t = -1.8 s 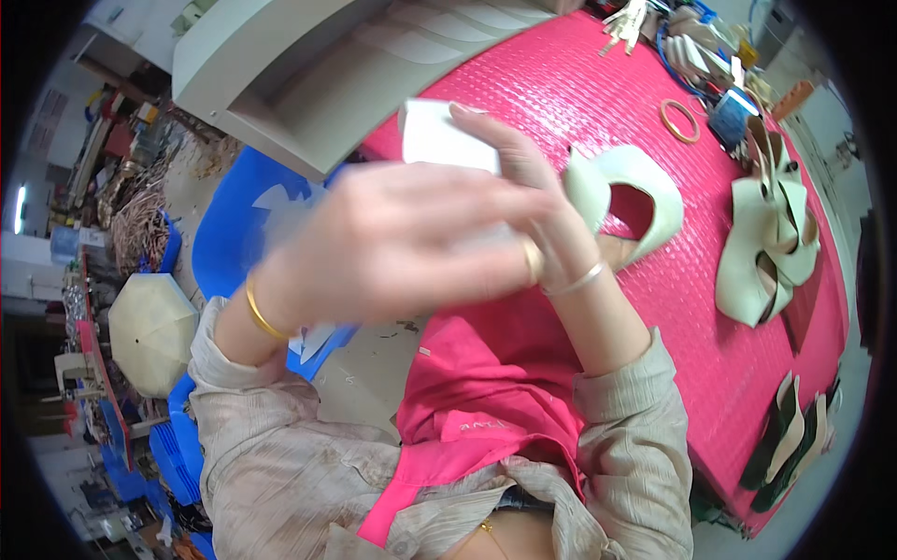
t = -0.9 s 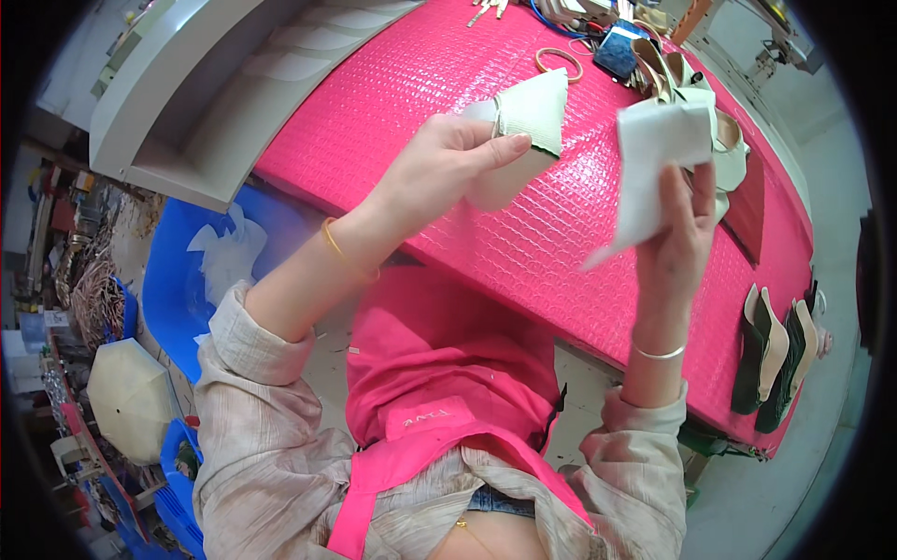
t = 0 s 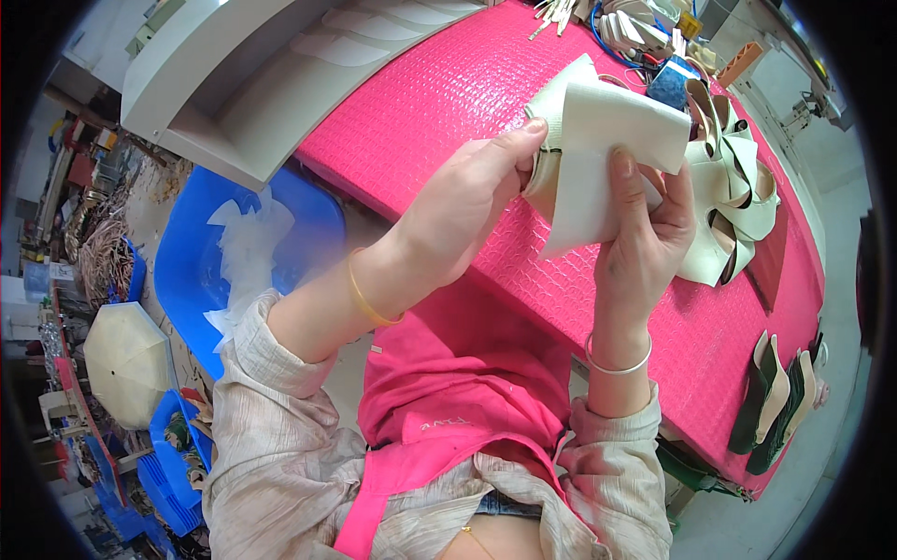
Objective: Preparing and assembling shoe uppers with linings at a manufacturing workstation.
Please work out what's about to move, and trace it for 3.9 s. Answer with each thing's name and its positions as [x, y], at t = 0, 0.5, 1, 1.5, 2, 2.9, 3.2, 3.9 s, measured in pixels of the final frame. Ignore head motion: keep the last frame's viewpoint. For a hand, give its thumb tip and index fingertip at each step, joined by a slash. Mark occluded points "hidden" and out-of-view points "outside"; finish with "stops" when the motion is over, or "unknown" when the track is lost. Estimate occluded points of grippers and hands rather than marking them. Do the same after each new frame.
pale green shoe upper with beige lining: [549, 119] [566, 79] [582, 155] [621, 53] [616, 170] [586, 175] [588, 179] [611, 197]
white adhesive reinforcement sheet: [600, 154] [615, 141] [658, 111] [677, 128] [656, 254] [603, 233] [605, 244] [595, 265]
left hand: [528, 109]/[576, 137] [598, 97]/[603, 119] [663, 33]/[672, 97] [647, 138]/[651, 126] [591, 222]/[603, 213] [569, 265]/[575, 257] [593, 268]/[599, 248] [591, 274]/[602, 221]
right hand: [626, 160]/[635, 131] [599, 187]/[678, 146] [618, 187]/[678, 156] [727, 166]/[669, 145] [692, 254]/[717, 229] [643, 190]/[657, 171] [646, 203]/[659, 185] [644, 249]/[639, 237]

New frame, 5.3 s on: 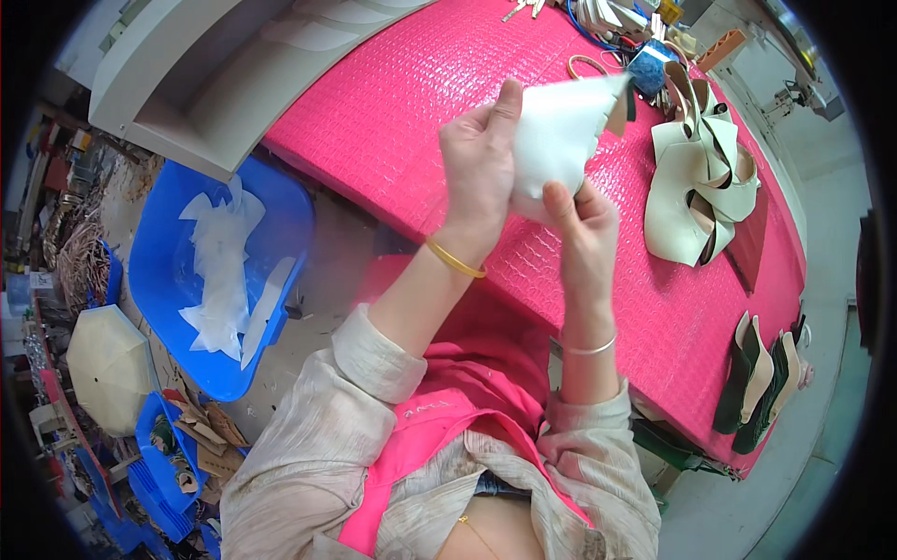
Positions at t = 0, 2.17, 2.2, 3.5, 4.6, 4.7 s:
pale green shoe upper with beige lining: [568, 133] [530, 102] [526, 101] [527, 128] [523, 61] [568, 37]
left hand: [510, 82]/[533, 121] [488, 126]/[442, 81] [489, 121]/[430, 73] [507, 2]/[557, 41] outside outside
right hand: [554, 180]/[530, 173] [489, 128]/[499, 104] [478, 126]/[484, 98] [548, 114]/[575, 70] [617, 134]/[610, 118] [669, 115]/[623, 72]

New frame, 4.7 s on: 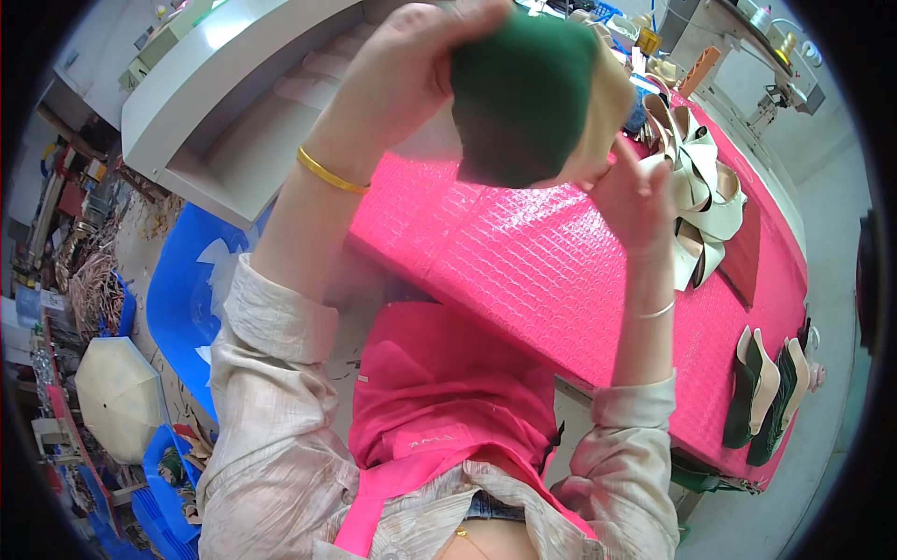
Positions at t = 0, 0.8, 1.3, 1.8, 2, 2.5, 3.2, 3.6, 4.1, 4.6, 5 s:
pale green shoe upper with beige lining: [533, 101] [524, 272] [534, 235] [523, 250] [517, 241] [512, 226] [550, 158] [501, 232] [486, 223] stops
left hand: [473, 15]/[498, 32] [499, 290]/[509, 288] [493, 330]/[478, 324] [504, 270]/[512, 250] [507, 280]/[525, 276] [515, 267]/[522, 252] [536, 214]/[536, 208] [498, 274]/[500, 267] [509, 257]/[492, 252] [513, 293]/[520, 269] [529, 297]/[540, 270]
right hand: [631, 153]/[589, 120] [584, 236]/[559, 241] [586, 185]/[577, 168] [555, 248]/[556, 228] [558, 203]/[559, 200] [538, 286]/[546, 267] [591, 216]/[579, 197] [559, 267]/[547, 261] [523, 255]/[535, 255] [532, 260]/[540, 249] [554, 262]/[556, 252]

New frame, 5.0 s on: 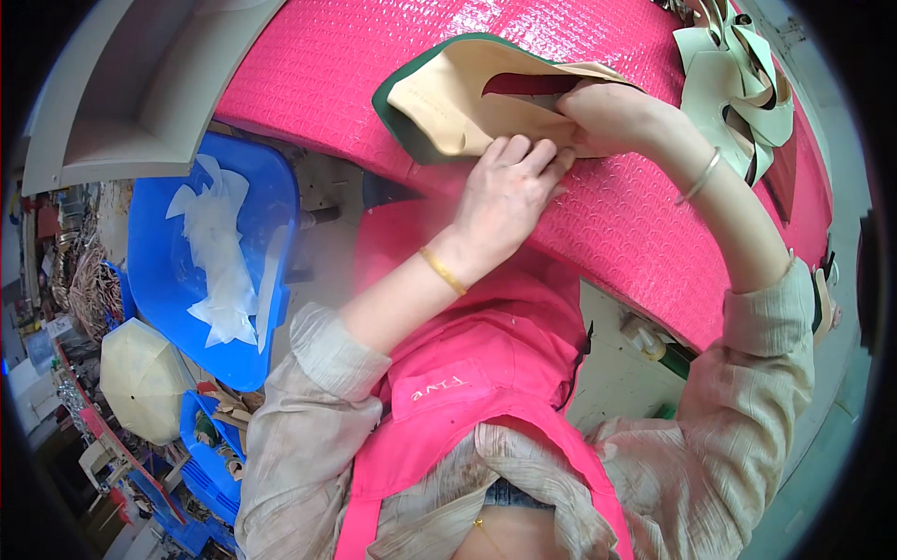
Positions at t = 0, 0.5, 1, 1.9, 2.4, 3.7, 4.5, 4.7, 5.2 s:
pale green shoe upper with beige lining: [491, 98] [510, 97] [575, 77] [610, 98] [651, 109] [578, 109] [586, 102] [601, 103] [598, 107]
left hand: [554, 187]/[567, 153] [590, 191]/[607, 161] [618, 181]/[620, 161] [604, 200]/[617, 174] [589, 206]/[590, 191] [495, 222]/[513, 193] [544, 219]/[555, 187] [554, 213]/[566, 184] [566, 213]/[574, 179]
right hand: [581, 141]/[582, 128] [611, 137]/[604, 127] [621, 101]/[611, 73] [638, 135]/[630, 122] [635, 167]/[624, 144] [554, 159]/[540, 147] [568, 169]/[561, 146] [610, 152]/[600, 139] [600, 154]/[590, 144]

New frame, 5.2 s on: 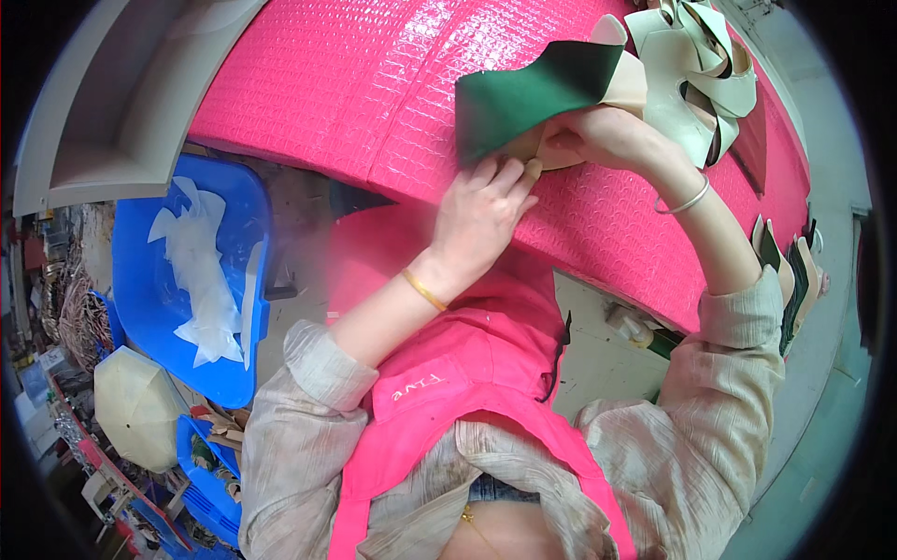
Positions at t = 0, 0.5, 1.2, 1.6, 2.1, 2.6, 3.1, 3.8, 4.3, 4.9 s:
pale green shoe upper with beige lining: [549, 95] [568, 103] [571, 105] [576, 102] [572, 96] [565, 115] [567, 142] [563, 126] [585, 134] [650, 161]
left hand: [526, 202]/[530, 167] [560, 197]/[568, 161] [590, 185]/[597, 151] [566, 200]/[568, 187] [451, 176]/[458, 153] [454, 177]/[469, 150] [457, 164]/[460, 156] [540, 218]/[545, 186] [576, 236]/[589, 189] [552, 241]/[545, 220]
right hand: [557, 142]/[546, 133] [582, 134]/[580, 122] [603, 135]/[598, 116] [586, 180]/[563, 147] [495, 117]/[494, 106] [508, 118]/[507, 94] [501, 180]/[485, 142] [632, 206]/[621, 179] [644, 214]/[637, 200] [617, 245]/[593, 206]

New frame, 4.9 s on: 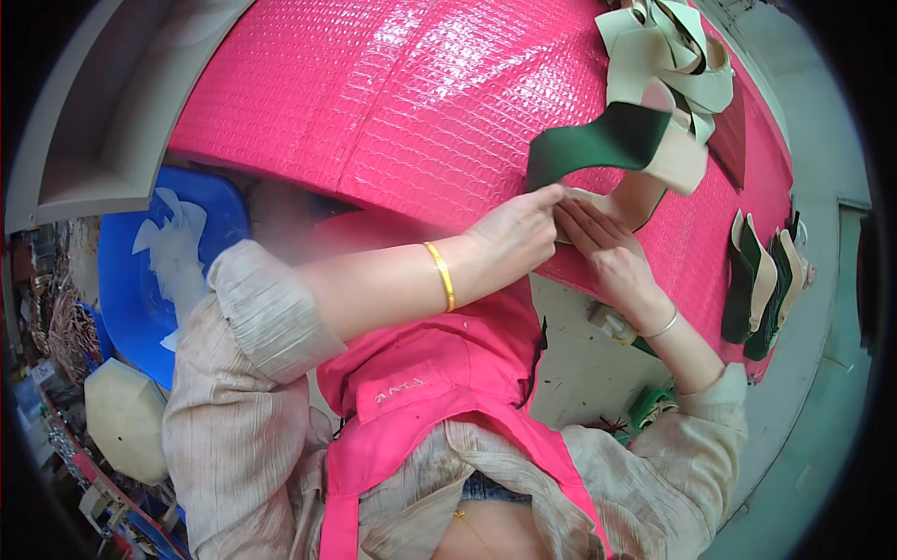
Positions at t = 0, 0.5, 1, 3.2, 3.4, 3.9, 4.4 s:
pale green shoe upper with beige lining: [619, 161] [580, 143] [540, 159] [511, 172] [502, 159] [532, 158] [549, 201]
left hand: [522, 245]/[515, 223] [539, 245]/[550, 217] [530, 264]/[547, 218] [530, 126]/[509, 80] [431, 145]/[409, 133] [427, 140]/[411, 124] [506, 260]/[499, 254]
right hand: [588, 246]/[562, 209] [603, 236]/[590, 209] [601, 239]/[593, 213] [546, 131]/[532, 113] [570, 112]/[559, 122] [566, 101]/[563, 94] [583, 113]/[571, 93]

